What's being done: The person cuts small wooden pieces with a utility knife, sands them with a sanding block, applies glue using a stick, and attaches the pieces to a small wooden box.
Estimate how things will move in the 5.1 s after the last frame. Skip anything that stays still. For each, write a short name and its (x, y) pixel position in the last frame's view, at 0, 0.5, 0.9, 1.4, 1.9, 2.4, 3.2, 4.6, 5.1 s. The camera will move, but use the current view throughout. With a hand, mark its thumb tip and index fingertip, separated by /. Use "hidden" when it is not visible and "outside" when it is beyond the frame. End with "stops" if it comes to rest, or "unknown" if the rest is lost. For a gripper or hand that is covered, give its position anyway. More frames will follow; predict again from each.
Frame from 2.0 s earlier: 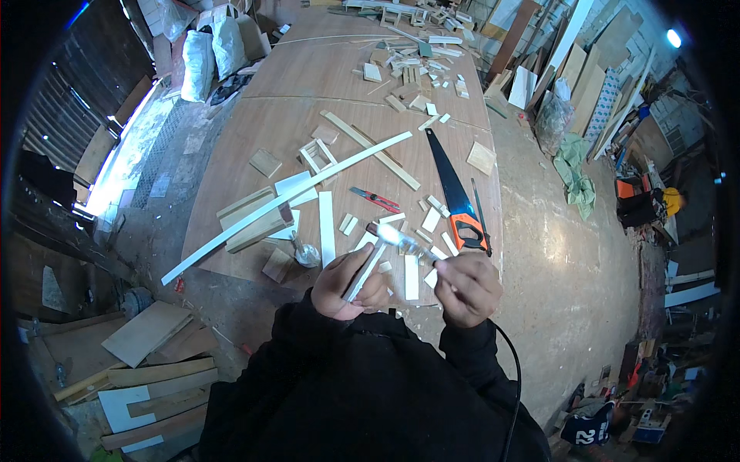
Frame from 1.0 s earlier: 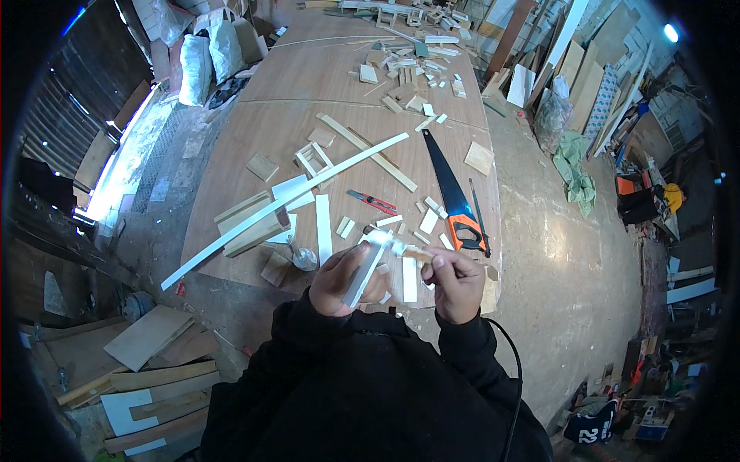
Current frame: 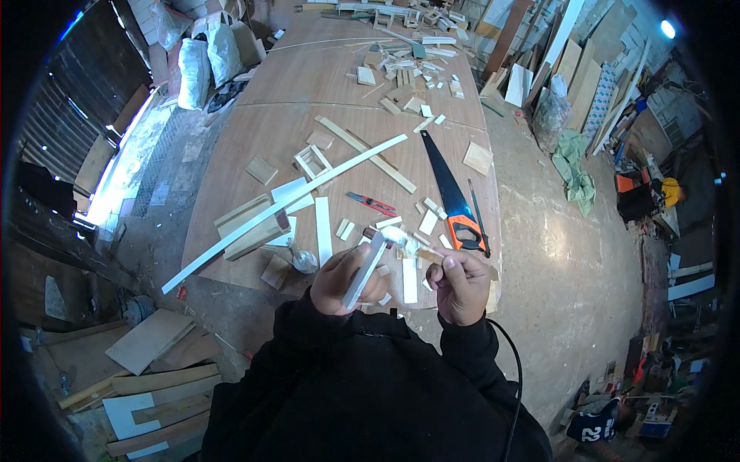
wooden glue stick with white tip: (425, 252) (412, 256) (391, 254) (386, 270) (411, 242) (400, 244) (336, 228) (309, 253) (306, 252)
wide plywood panel with white face: (365, 270) (360, 273) (360, 271) (360, 273) (360, 278) (354, 275) (259, 263) (248, 251) (394, 275)
left hand: (358, 249)/(364, 281) (357, 248)/(358, 278) (356, 252)/(355, 284) (351, 251)/(353, 287) (353, 257)/(382, 257) (349, 252)/(374, 265) (248, 253)/(260, 269) (237, 240)/(249, 241) (391, 272)/(386, 265)
right hand: (447, 260)/(435, 253) (436, 265)/(425, 254) (413, 278)/(409, 261) (410, 274)/(400, 265) (432, 256)/(423, 245) (424, 254)/(417, 243) (363, 231)/(358, 231) (316, 254)/(321, 250) (477, 280)/(474, 272)

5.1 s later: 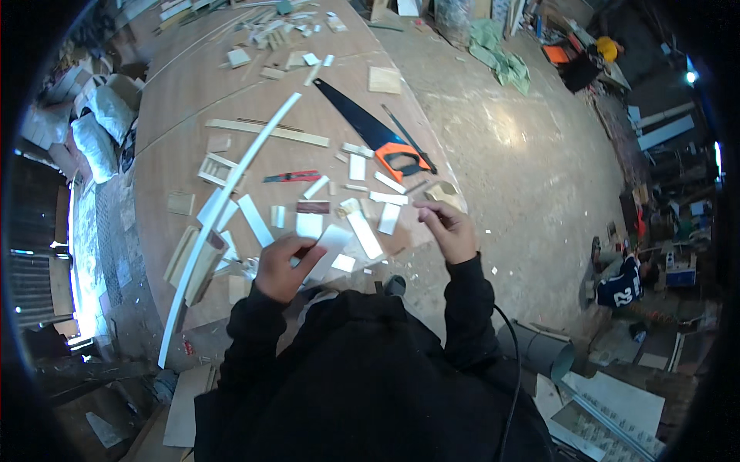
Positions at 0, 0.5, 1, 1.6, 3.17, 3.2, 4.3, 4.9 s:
wide plywood panel with white face: (327, 251) (476, 252) (472, 235) (452, 215) stops
left hand: (322, 249)/(316, 243) (468, 260)/(488, 254) (469, 240)/(472, 236) (440, 230)/(437, 220) stops
right hand: (423, 212)/(417, 204) (538, 246)/(533, 238) (489, 240)/(489, 228) (471, 209)/(470, 203) (464, 212)/(465, 203) stops

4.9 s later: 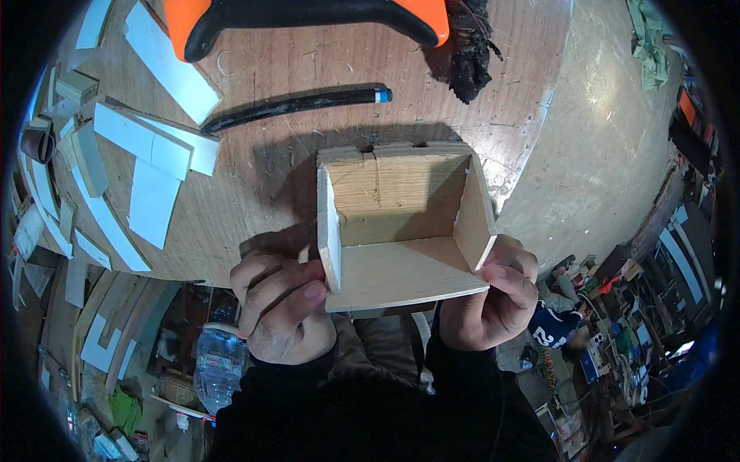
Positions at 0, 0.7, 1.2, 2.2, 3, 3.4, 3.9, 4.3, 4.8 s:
wide plywood panel with white face: (402, 276) (408, 277) (406, 270) (405, 155) (410, 232) (414, 295) stops
left hand: (324, 286)/(316, 286) (329, 274)/(317, 281) (320, 262)/(314, 270) (292, 177)/(286, 145) (339, 181)/(291, 138) (286, 145)/(292, 118) (236, 235)/(245, 235) (264, 266)/(267, 258) (266, 292)/(267, 290)
right hand: (460, 271)/(482, 267) (457, 261)/(484, 262) (461, 252)/(490, 245) (500, 164)/(511, 130) (456, 156)/(482, 119) (484, 153)/(487, 119) (515, 234)/(506, 221) (491, 226)/(486, 213) (495, 228)/(488, 216)

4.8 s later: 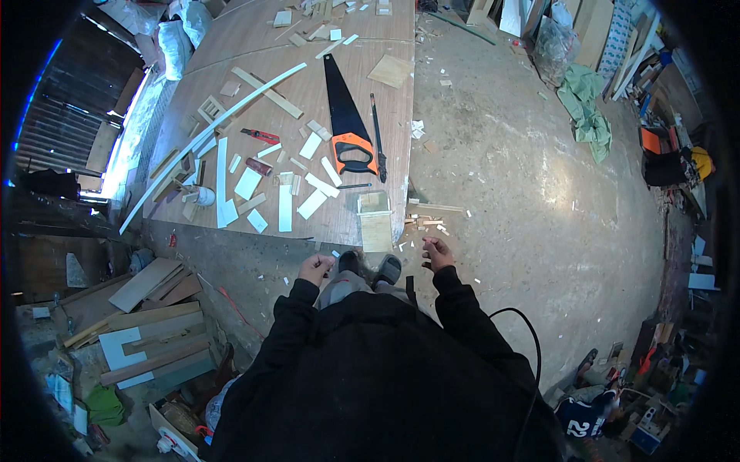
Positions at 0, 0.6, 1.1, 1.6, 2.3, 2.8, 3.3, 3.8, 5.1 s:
left hand: (331, 258)/(330, 261) (316, 259)/(320, 260) (255, 232)/(254, 231) (234, 218)/(237, 220) (228, 215)/(226, 226) (233, 229)/(237, 239) (243, 285)/(245, 288) (234, 314)/(239, 320) (217, 202)/(224, 207)
right hand: (426, 240)/(423, 238) (369, 268)/(364, 266) (295, 238)/(295, 235) (235, 230)/(236, 224) (220, 225)/(226, 218) (227, 242)/(235, 241) (253, 309)/(258, 308) (265, 335)/(272, 335) (282, 224)/(301, 219)

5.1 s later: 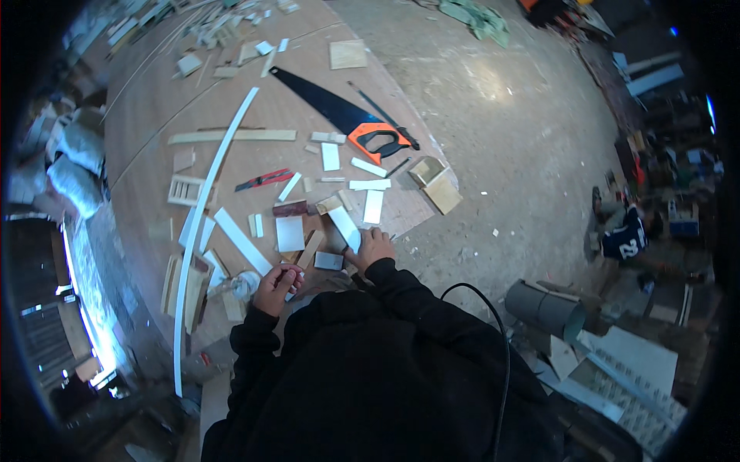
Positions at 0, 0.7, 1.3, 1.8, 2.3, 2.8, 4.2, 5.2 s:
long white-faced wooden slat: (346, 229) (358, 243) (313, 250) (348, 236) (348, 229) stops
small white-faced rectangular wood piece: (373, 207) (373, 207) (377, 208) (450, 206) (448, 204) (442, 203) stops
left hand: (291, 270)/(299, 271) (341, 245)/(342, 248) (300, 238)/(303, 243) (340, 233)/(338, 237) (385, 225)/(382, 221) (430, 204)/(429, 201) stops
right hand: (353, 247)/(367, 230) (373, 274)/(378, 251) (374, 220)/(387, 217) (454, 221)/(459, 219) (456, 220)/(460, 216) (452, 218)/(455, 214) stops

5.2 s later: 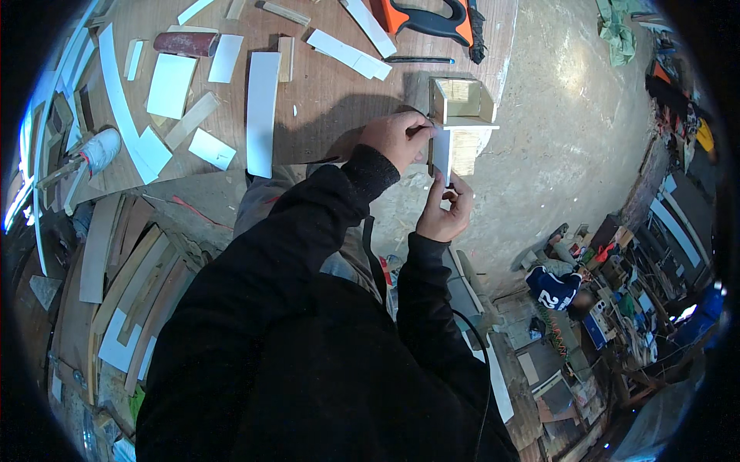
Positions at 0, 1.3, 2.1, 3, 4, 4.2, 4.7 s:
small white-faced rectangular wood piece: (442, 155) (438, 154) (439, 155) (340, 242) (23, 209) (26, 192) (31, 168)
left hand: (429, 133)/(427, 130) (427, 133)/(424, 131) (429, 134)/(425, 133) (336, 283)/(345, 219) unknown
right hand: (441, 177)/(448, 174) (437, 177)/(447, 171) (438, 179)/(448, 173) (378, 256)/(360, 250) (274, 122)/(286, 110) (285, 120)/(302, 104) (305, 29)/(327, 31)

